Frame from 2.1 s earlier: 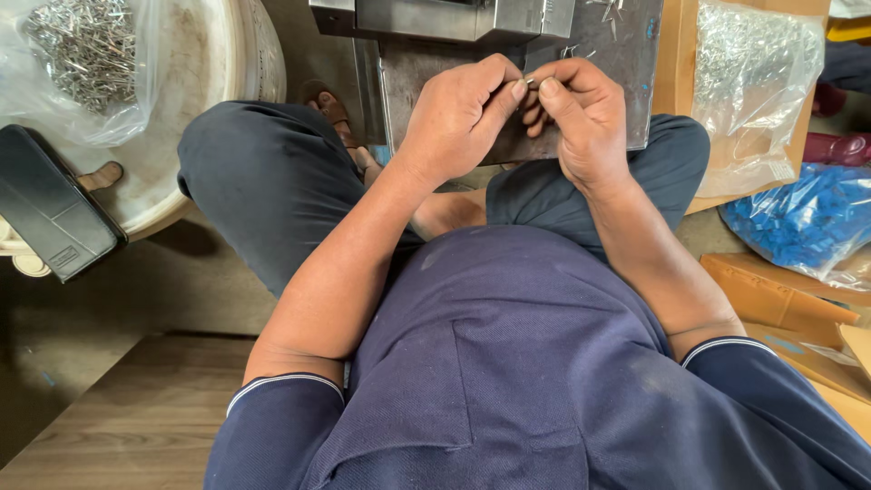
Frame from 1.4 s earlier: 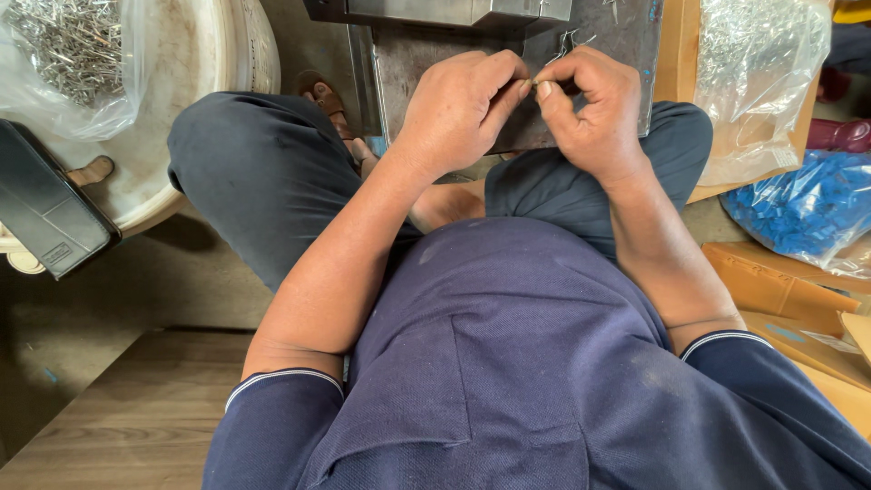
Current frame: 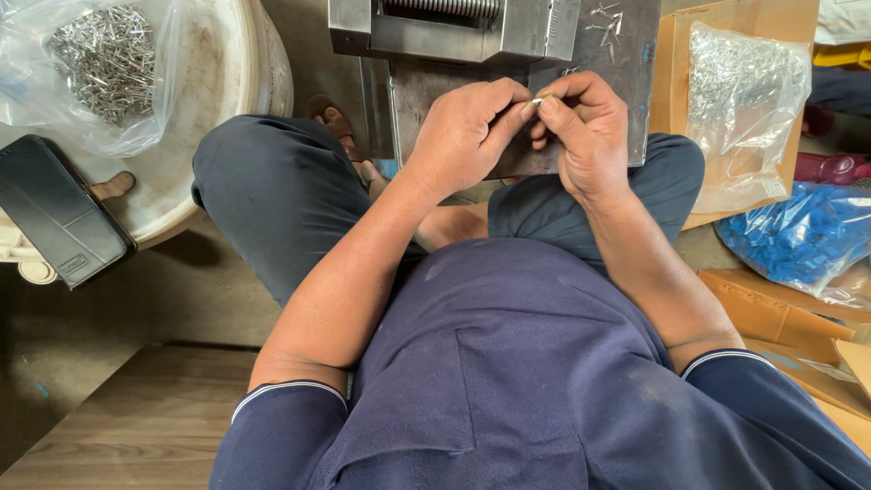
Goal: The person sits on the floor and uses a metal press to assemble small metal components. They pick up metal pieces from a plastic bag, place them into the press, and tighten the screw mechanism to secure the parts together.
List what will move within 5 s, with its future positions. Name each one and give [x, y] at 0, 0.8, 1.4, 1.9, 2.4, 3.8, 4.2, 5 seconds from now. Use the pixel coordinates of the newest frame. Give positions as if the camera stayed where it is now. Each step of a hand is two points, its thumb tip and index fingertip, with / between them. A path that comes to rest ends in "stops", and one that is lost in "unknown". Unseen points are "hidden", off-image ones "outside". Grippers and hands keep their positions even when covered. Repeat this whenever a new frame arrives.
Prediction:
small metal pin: [536, 101] [555, 37] hidden hidden hidden hidden hidden hidden
small metal pin: hidden [531, 102] [531, 101] [532, 104] [555, 41] hidden hidden hidden
left hand: [531, 107]/[529, 104] [526, 107]/[520, 107] [526, 106]/[521, 105] [529, 108]/[524, 106] [534, 118]/[525, 99] [522, 105]/[518, 89] [529, 109]/[523, 92] [534, 116]/[527, 103]
right hand: [550, 102]/[551, 95] [570, 37]/[577, 38] [581, 44]/[585, 29] [538, 105]/[539, 98] [577, 41]/[578, 40] [537, 115]/[541, 107] stops

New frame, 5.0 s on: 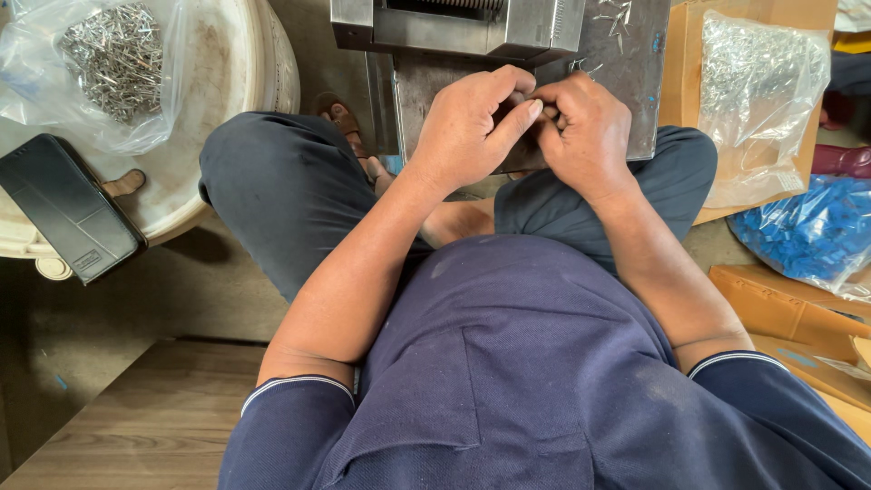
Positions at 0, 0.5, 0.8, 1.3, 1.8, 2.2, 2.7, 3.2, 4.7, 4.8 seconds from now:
left hand: [537, 106]/[530, 93] [540, 109]/[531, 92] [540, 109]/[530, 94] [540, 112]/[531, 97] [528, 96]/[527, 79] [523, 86]/[519, 69] [538, 104]/[536, 90] [535, 104]/[529, 107] [524, 102]/[514, 100] [526, 105]/[515, 96]
right hand: [537, 107]/[541, 100] [538, 114]/[539, 103] [535, 113]/[539, 103] [533, 113]/[541, 103] [544, 98]/[549, 93] [534, 109]/[540, 100] [555, 105]/[550, 109] [539, 113]/[551, 107] [537, 105]/[543, 93] [537, 105]/[545, 91]

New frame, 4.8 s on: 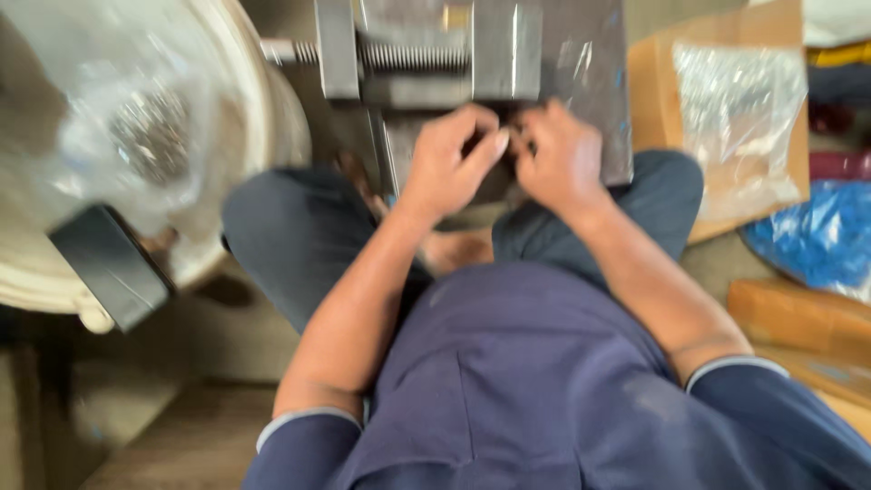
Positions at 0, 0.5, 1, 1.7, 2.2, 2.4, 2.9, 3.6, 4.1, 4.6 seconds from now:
small metal pin: hidden hidden [516, 133] [523, 77] hidden hidden hidden hidden hidden hidden
left hand: [501, 139]/[491, 132] [507, 138]/[505, 114] [512, 146]/[505, 141] [517, 156]/[517, 93] [518, 154]/[517, 89] [520, 151]/[516, 119] stops
right hand: [516, 137]/[521, 125] [518, 135]/[522, 131] [518, 136]/[526, 129] [535, 77]/[541, 75] [555, 81]/[562, 77] [563, 107]/[569, 102] [577, 92]/[579, 85] [559, 113]/[567, 86] [555, 112]/[565, 105] [558, 115]/[571, 107]

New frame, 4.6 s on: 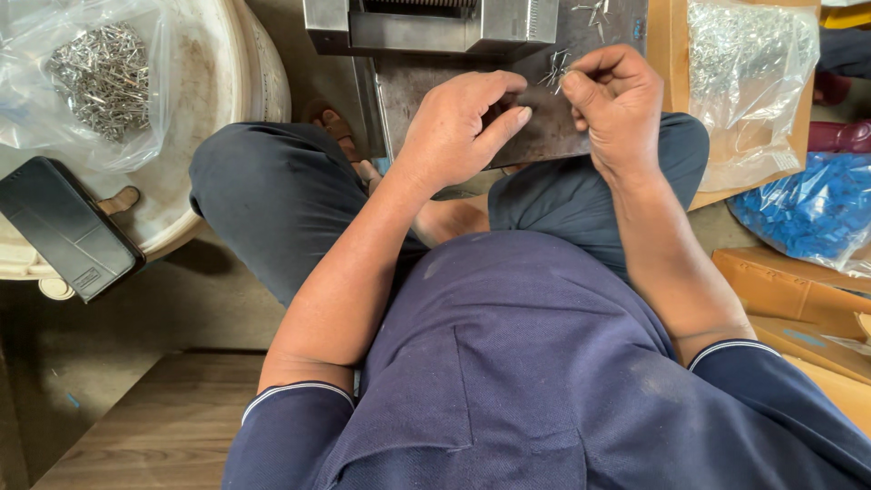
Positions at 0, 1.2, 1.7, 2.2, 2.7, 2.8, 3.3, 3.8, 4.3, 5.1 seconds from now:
small metal pin: [559, 86] [530, 96] [541, 91] [522, 98] hidden hidden hidden hidden [526, 103] [540, 80]
left hand: [527, 114]/[520, 85] [520, 103]/[510, 106] [526, 119]/[518, 90] [523, 113]/[508, 112] [521, 127]/[514, 110] [518, 126]/[514, 112] [528, 116]/[518, 110] [525, 115]/[515, 111] [521, 108]/[510, 111] [524, 114]/[524, 70]
right hand: [567, 78]/[582, 70] [544, 94]/[546, 87] [551, 90]/[554, 84] [532, 101]/[533, 93] [531, 103]/[539, 98] [530, 105]/[538, 97] [529, 103]/[537, 96] [527, 107]/[542, 89] [522, 110]/[534, 96] [552, 77]/[561, 76]

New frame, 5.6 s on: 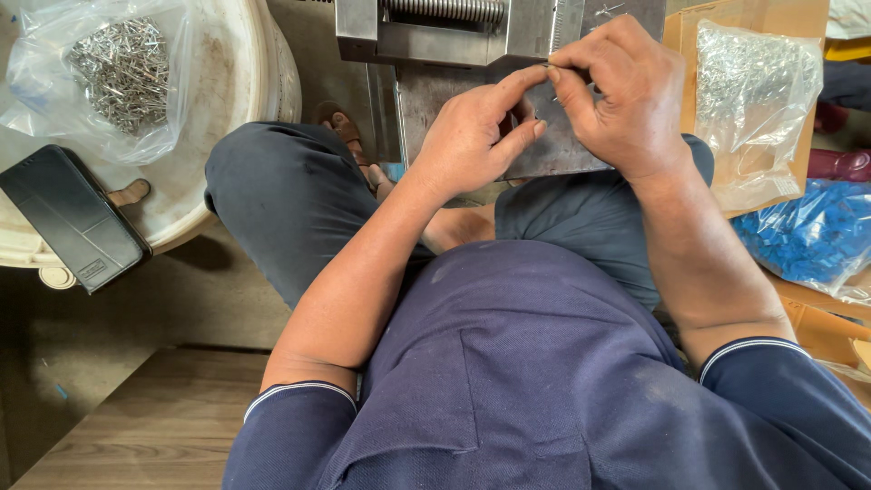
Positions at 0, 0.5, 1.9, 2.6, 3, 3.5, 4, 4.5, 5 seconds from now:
left hand: [542, 128]/[549, 67] [540, 131]/[548, 65] outside outside outside outside outside outside outside
right hand: [559, 69]/[564, 65] [560, 62]/[562, 58] [578, 121]/[580, 106] [571, 122]/[573, 109] [570, 119]/[571, 108] [446, 49]/outside [481, 61]/outside [502, 87]/outside [462, 58]/outside

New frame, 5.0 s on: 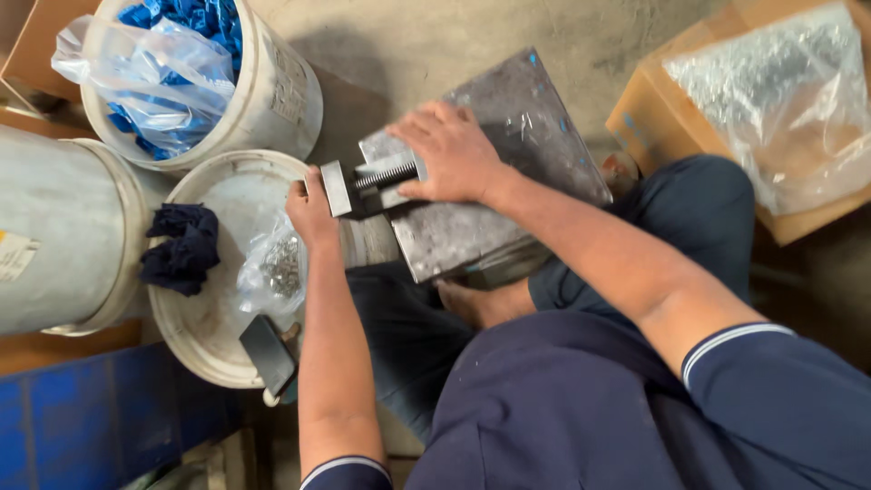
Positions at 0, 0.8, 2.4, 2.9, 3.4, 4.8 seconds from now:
left hand: [311, 163]/[321, 176] [440, 182]/[383, 105] [449, 173]/[418, 108] stops
right hand: [403, 188]/[391, 125] [456, 120]/[431, 111] unknown

